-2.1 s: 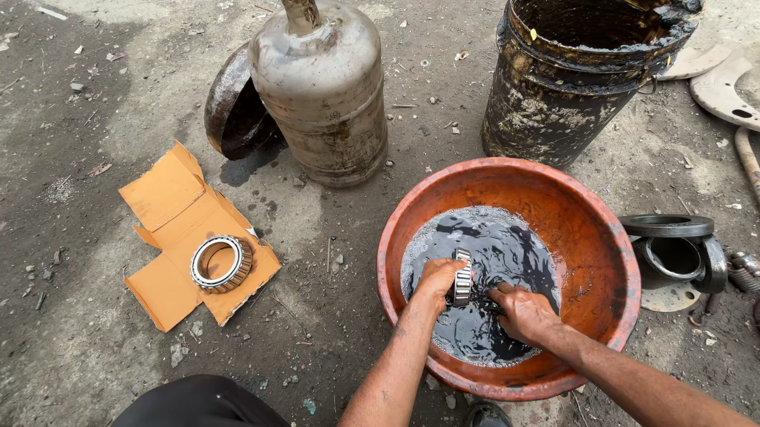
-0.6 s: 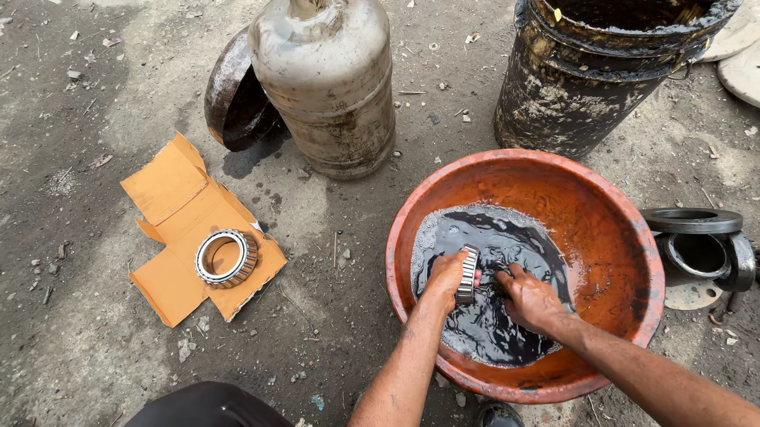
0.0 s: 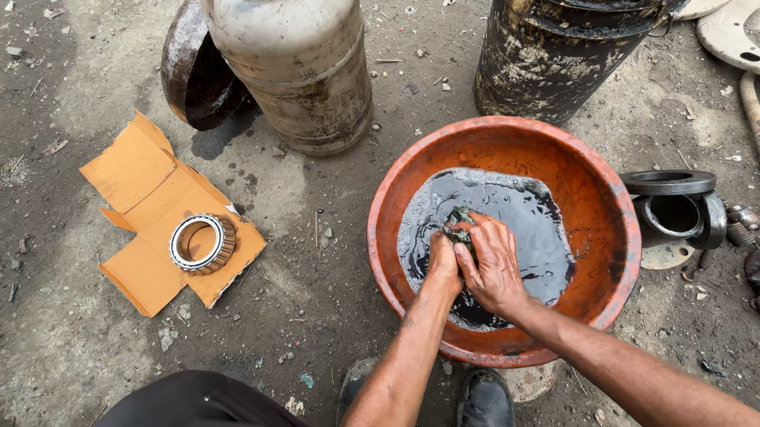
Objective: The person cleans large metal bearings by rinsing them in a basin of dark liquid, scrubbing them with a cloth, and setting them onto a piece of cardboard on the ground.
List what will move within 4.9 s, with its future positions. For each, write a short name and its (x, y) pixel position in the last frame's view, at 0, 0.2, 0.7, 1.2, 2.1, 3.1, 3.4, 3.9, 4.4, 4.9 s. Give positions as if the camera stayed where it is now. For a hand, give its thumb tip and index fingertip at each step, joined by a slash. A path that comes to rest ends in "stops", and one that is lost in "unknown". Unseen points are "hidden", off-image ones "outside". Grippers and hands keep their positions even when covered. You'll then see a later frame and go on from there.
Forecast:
steel tapered roller bearing: (455, 247) (459, 235) (483, 227) (478, 245) (471, 230) (470, 233) (483, 266) (462, 256) (443, 247) (443, 243)
dark green wet cloth: (460, 225) (466, 221) (517, 222) (501, 202) (507, 230) (505, 229) (489, 218) (506, 232) (497, 246) (495, 247)
left hand: (447, 227)/(465, 227) (439, 217)/(464, 218) (449, 202)/(466, 210) (464, 212)/(465, 234) (435, 208)/(446, 218) (431, 210)/(446, 227) (485, 222)/(483, 237) (460, 222)/(458, 230) (436, 229)/(445, 228) (429, 213)/(450, 220)
right hand: (457, 246)/(458, 228) (463, 225)/(468, 210) (516, 196)/(491, 202) (485, 202)/(483, 199) (508, 207)/(487, 210) (503, 206)/(483, 212) (492, 219)/(481, 224) (496, 227)/(504, 222) (481, 269)/(488, 250) (484, 262)/(485, 235)

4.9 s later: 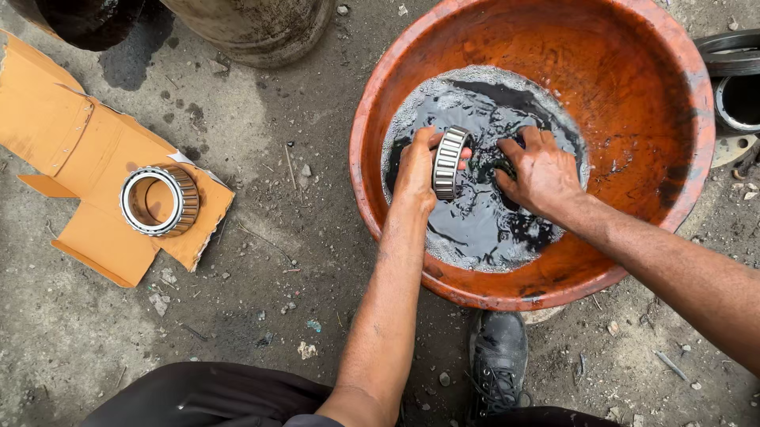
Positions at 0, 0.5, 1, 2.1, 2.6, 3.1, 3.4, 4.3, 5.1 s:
steel tapered roller bearing: (449, 164) (449, 168) (456, 175) (531, 163) (532, 157) (531, 160) (530, 162) (474, 166) (468, 168)
dark green wet cloth: (513, 164) (510, 177) (509, 205) (527, 247) (527, 247) (527, 247) (527, 247) (527, 247) (506, 231)
left hand: (430, 128)/(456, 133) (447, 144)/(456, 142) (459, 148)/(464, 158) (529, 149)/(532, 165) (525, 150)/(528, 167) (524, 152)/(531, 167) (525, 151)/(529, 168) (474, 141)/(483, 155) (452, 131)/(481, 140)
right hand: (499, 182)/(501, 148) (515, 192)/(508, 162) (508, 199)/(506, 164) (548, 169)/(527, 175) (540, 174)/(521, 175) (541, 175)/(521, 174) (541, 175)/(524, 178) (518, 183)/(502, 186) (501, 231)/(494, 194)

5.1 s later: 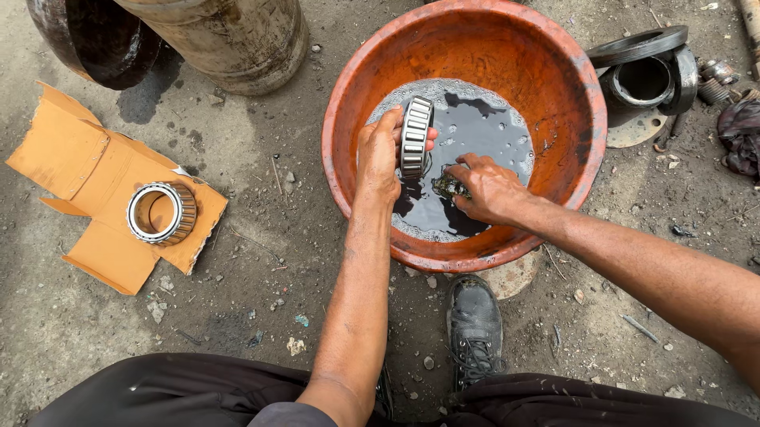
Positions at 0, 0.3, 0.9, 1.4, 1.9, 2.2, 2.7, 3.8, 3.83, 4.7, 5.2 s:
dark green wet cloth: (450, 186) (451, 191) (456, 192) (462, 196) (462, 194) (460, 196) (460, 197) (462, 198) (462, 198) (468, 200) (464, 208)
left hand: (395, 108)/(423, 115) (405, 110)/(425, 118) (413, 119)/(423, 126) (408, 123)/(423, 131) (411, 122)/(421, 131) (406, 123)/(420, 127) (399, 123)/(417, 130) stops
right hand: (460, 202)/(451, 172) (463, 213)/(442, 182) (475, 209)/(451, 180) (480, 207)/(458, 178) (478, 209)/(459, 178) (476, 211)/(458, 179) (478, 209)/(459, 180) (478, 208)/(463, 183) stops

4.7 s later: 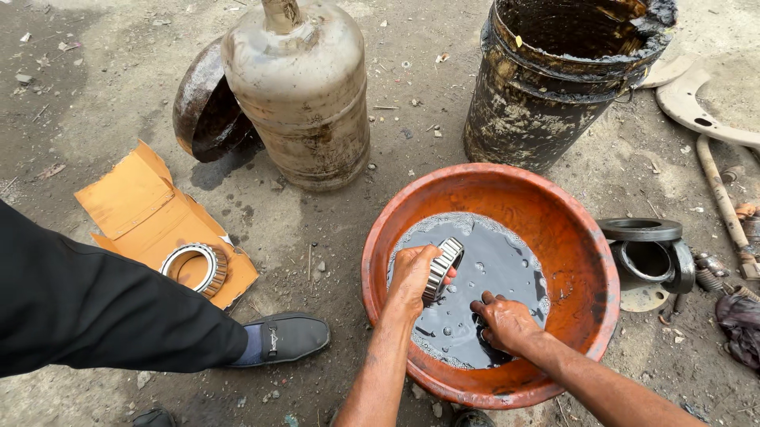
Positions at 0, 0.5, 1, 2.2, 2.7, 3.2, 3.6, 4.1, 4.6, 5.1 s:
steel tapered roller bearing: (443, 269) (439, 268) (440, 271) (440, 272) (443, 276) (449, 279) (453, 273) (460, 277) (471, 293) (492, 271)
dark green wet cloth: (483, 323) (480, 329) (481, 327) (482, 329) (481, 333) (482, 331) (479, 327) (510, 289) (492, 277) (506, 300)
left hand: (437, 252)/(450, 259) (435, 248)/(448, 256) (436, 252)/(450, 259) (437, 252)/(450, 258) (438, 254)/(453, 262) (449, 256)/(459, 264) (452, 252)/(463, 262) (459, 258)/(468, 269) (464, 264)/(476, 273) (486, 255)/(497, 269)
right hand: (490, 333)/(477, 310) (488, 334)/(474, 307) (490, 337)/(476, 311) (489, 337)/(476, 310) (488, 341)/(476, 314) (489, 345)/(476, 314) (490, 340)/(473, 307) (501, 282)/(496, 274) (483, 275)/(479, 258) (514, 267)/(488, 267)

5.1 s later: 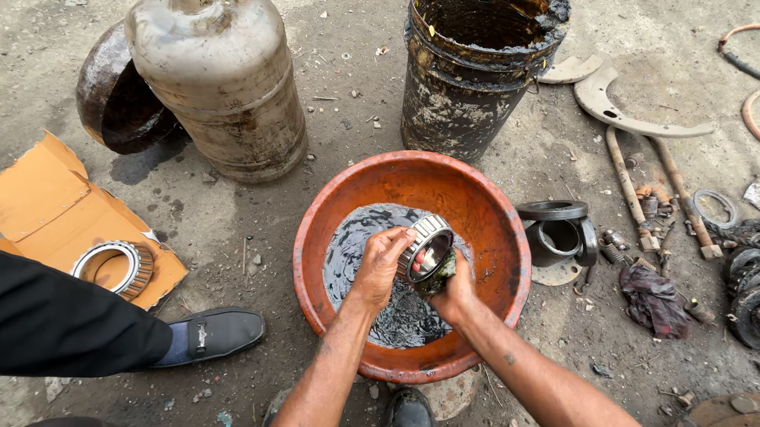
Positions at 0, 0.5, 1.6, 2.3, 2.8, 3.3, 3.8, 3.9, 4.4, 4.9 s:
steel tapered roller bearing: (426, 249) (404, 254) (397, 238) (406, 244) (422, 235) (423, 234) (408, 259) (403, 262) (399, 261) (390, 264)
dark green wet cloth: (437, 275) (410, 237) (423, 262) (419, 272) (415, 280) (415, 280) (415, 280) (415, 280) hidden hidden
left hand: (415, 233)/(426, 245) (401, 236)/(411, 239) (368, 221)/(379, 227) (396, 232)/(406, 240) (412, 232)/(421, 241) (413, 234)/(421, 245) (388, 222)/(420, 243) (390, 222)/(420, 246) (384, 237)/(407, 253) (368, 227)/(401, 245)
right hand: (450, 245)/(426, 246) (429, 260)/(400, 227) (418, 258)/(416, 252) (410, 250)/(430, 227) (414, 254)/(433, 214) (409, 256)/(436, 212) (400, 293)/(401, 244) (400, 298)/(400, 249) (421, 237)/(396, 261) (384, 292)/(394, 240)

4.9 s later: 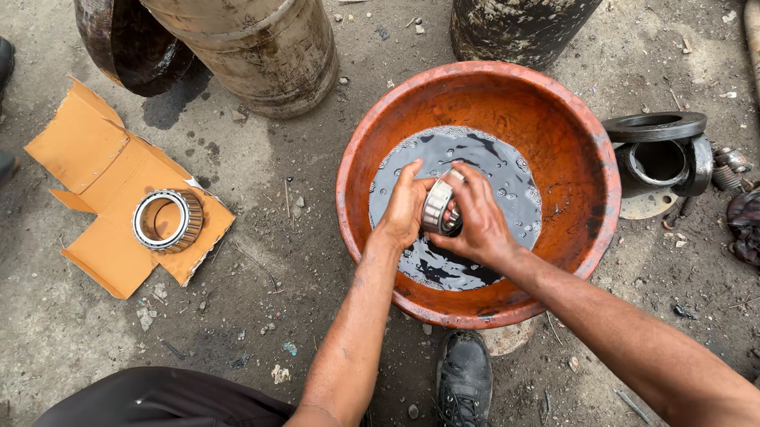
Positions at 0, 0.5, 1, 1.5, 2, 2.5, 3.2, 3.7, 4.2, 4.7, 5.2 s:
steel tapered roller bearing: (442, 204) (436, 200) (429, 197) (429, 195) (439, 215) (472, 212) (462, 209) (452, 220) (448, 201) (438, 196) (438, 197)
dark green wet cloth: hidden hidden hidden hidden (440, 211) (492, 206) (496, 198) (486, 190) (469, 219) (451, 245) (470, 222)
left hand: (415, 161)/(454, 182) (418, 168)/(447, 185) (416, 169)/(442, 180) (421, 177)/(437, 182) (436, 187)/(447, 187) (454, 183)/(470, 198) (414, 170)/(461, 195) (441, 176)/(444, 204) (419, 168)/(430, 195) (422, 169)/(437, 184) (429, 177)/(443, 186)
right hand: (434, 235)/(447, 177) (469, 180)/(450, 209) (462, 249)/(464, 205) (490, 236)/(460, 220) (439, 218)/(437, 189) (500, 174)/(486, 182) (492, 172)/(477, 181) (461, 198)/(463, 192) (484, 198)/(454, 207) (466, 254)/(451, 227) (478, 213)/(475, 208)

